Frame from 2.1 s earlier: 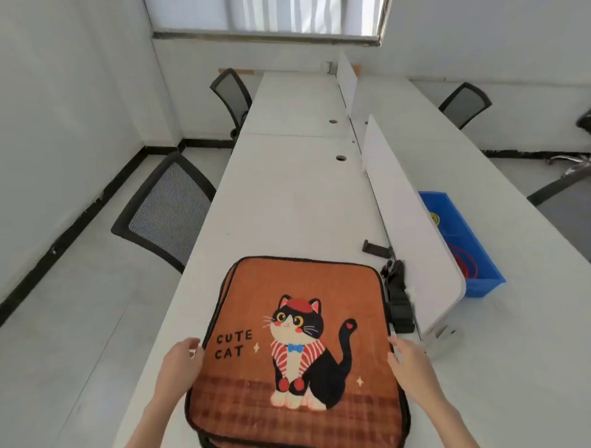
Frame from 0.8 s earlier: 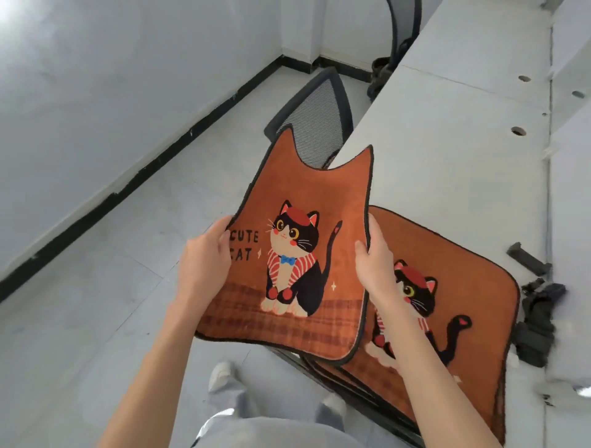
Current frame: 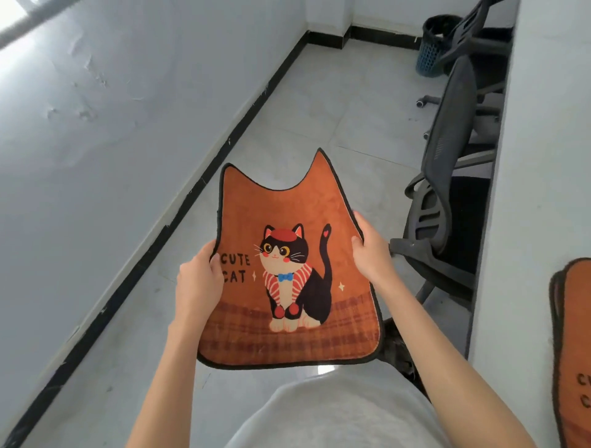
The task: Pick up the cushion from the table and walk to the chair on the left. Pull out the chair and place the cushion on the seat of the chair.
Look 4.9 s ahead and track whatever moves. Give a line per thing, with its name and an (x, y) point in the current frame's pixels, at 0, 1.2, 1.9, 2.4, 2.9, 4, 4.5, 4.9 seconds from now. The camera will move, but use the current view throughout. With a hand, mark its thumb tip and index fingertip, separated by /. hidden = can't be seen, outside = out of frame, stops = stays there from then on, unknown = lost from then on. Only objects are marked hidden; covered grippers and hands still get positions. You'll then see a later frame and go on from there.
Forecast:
orange cat-print cushion: (287, 272) (394, 18) outside (582, 30) (573, 45) stops
black mesh-back office chair: (478, 42) (478, 42) (478, 42) (478, 42) (478, 42) (462, 32) (422, 32) (408, 29)
left hand: (214, 252)/(217, 239) outside outside outside outside outside outside outside
right hand: (354, 233)/(353, 207) outside outside outside outside outside outside outside

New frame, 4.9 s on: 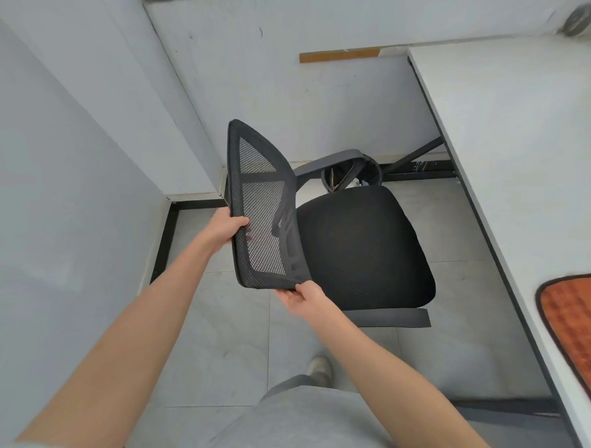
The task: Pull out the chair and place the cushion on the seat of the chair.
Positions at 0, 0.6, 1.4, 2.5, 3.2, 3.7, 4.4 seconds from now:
orange cat-print cushion: (573, 323) (573, 323) outside (397, 223) (353, 242) (354, 244) (345, 251)
black mesh-back office chair: (314, 236) (298, 250) stops
left hand: (249, 220)/(249, 217) (478, 269)/(485, 256) outside (370, 253)/(369, 249) (341, 286)/(343, 272) (339, 313)/(339, 301) (371, 274)/(372, 271)
right hand: (293, 287)/(283, 280) (580, 373)/(565, 354) outside (408, 179)/(400, 168) (391, 298)/(383, 279) (412, 303)/(399, 289) (419, 275)/(415, 266)

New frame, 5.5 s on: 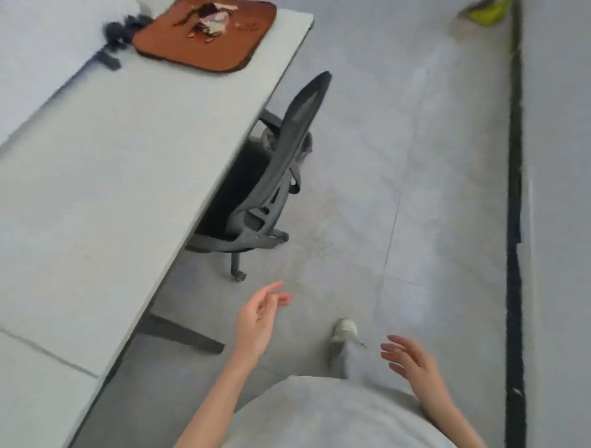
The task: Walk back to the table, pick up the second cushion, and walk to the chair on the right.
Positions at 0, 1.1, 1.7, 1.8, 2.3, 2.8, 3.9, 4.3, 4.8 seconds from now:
orange cat-print cushion: (208, 28) (208, 28) (208, 28) (208, 28) (208, 28) (208, 28) outside outside outside
left hand: (276, 295)/(286, 286) outside outside outside outside outside outside outside outside
right hand: (398, 355)/(385, 342) (462, 50)/(457, 42) outside outside outside outside outside outside outside

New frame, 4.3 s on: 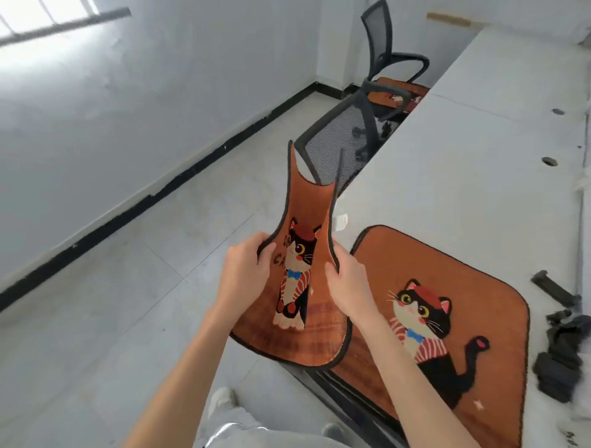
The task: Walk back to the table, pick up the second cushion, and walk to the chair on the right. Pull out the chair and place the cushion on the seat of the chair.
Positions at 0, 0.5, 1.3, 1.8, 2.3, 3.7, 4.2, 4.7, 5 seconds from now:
orange cat-print cushion: (295, 272) (163, 239) (214, 107) (288, 74) (380, 59) (466, 125) stops
black mesh-back office chair: (342, 139) (342, 139) (342, 139) (342, 139) (342, 139) (342, 139) (342, 139) (339, 143) (329, 139)
left hand: (268, 238)/(274, 242) (143, 201)/(146, 209) (204, 77)/(205, 83) (284, 45)/(283, 51) (382, 30)/(380, 35) (472, 97)/(482, 100) (367, 90)/(368, 103) (341, 94)/(342, 103) (321, 83)/(320, 94)
right hand: (328, 257)/(320, 230) (178, 216)/(170, 201) (230, 92)/(227, 85) (306, 68)/(309, 68) (399, 50)/(407, 52) (431, 122)/(434, 131) (335, 102)/(323, 109) (328, 110)/(333, 105) (306, 101)/(311, 95)

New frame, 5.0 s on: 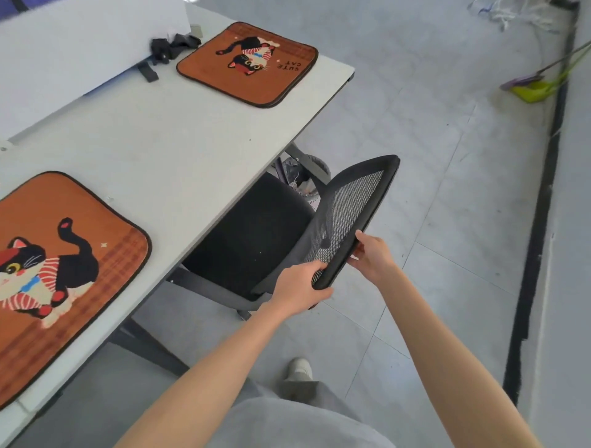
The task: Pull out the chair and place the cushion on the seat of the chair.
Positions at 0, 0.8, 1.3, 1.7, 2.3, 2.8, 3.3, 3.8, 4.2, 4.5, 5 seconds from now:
orange cat-print cushion: (42, 282) (42, 282) (42, 282) (42, 282) (49, 276) (242, 237) (290, 249) (292, 262) (291, 266) (289, 254) (289, 251)
black mesh-back office chair: (300, 236) (341, 274) (346, 277) stops
left hand: (334, 289)/(330, 271) (440, 361)/(420, 331) (219, 300)/(226, 292) outside outside (167, 225)/(171, 222) (268, 201)/(269, 199) (248, 274)/(240, 273) (248, 282)/(247, 285) (244, 249)/(242, 249) (259, 239)/(254, 221)
right hand: (354, 236)/(349, 240) (450, 296)/(443, 295) (303, 255)/(300, 241) (89, 255)/(91, 235) (110, 222)/(119, 214) (303, 237)/(306, 220) (332, 270)/(341, 259) (319, 268)/(326, 258) (330, 245)/(347, 236) (344, 236)/(348, 237) (324, 280)/(338, 268)

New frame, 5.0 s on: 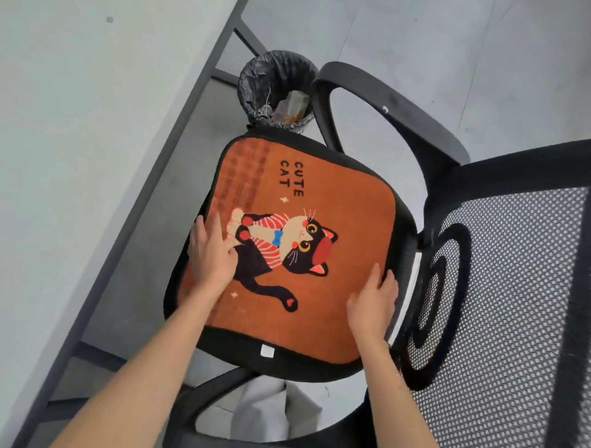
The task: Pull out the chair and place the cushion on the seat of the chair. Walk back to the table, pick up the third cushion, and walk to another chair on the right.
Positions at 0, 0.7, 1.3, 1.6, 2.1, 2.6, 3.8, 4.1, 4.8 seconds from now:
left hand: (231, 245)/(213, 212) (231, 363)/(249, 343) (270, 345)/(265, 314) outside outside outside outside outside outside
right hand: (361, 293)/(382, 265) (345, 339)/(375, 314) (340, 340)/(362, 313) outside/(413, 403) outside outside outside outside outside

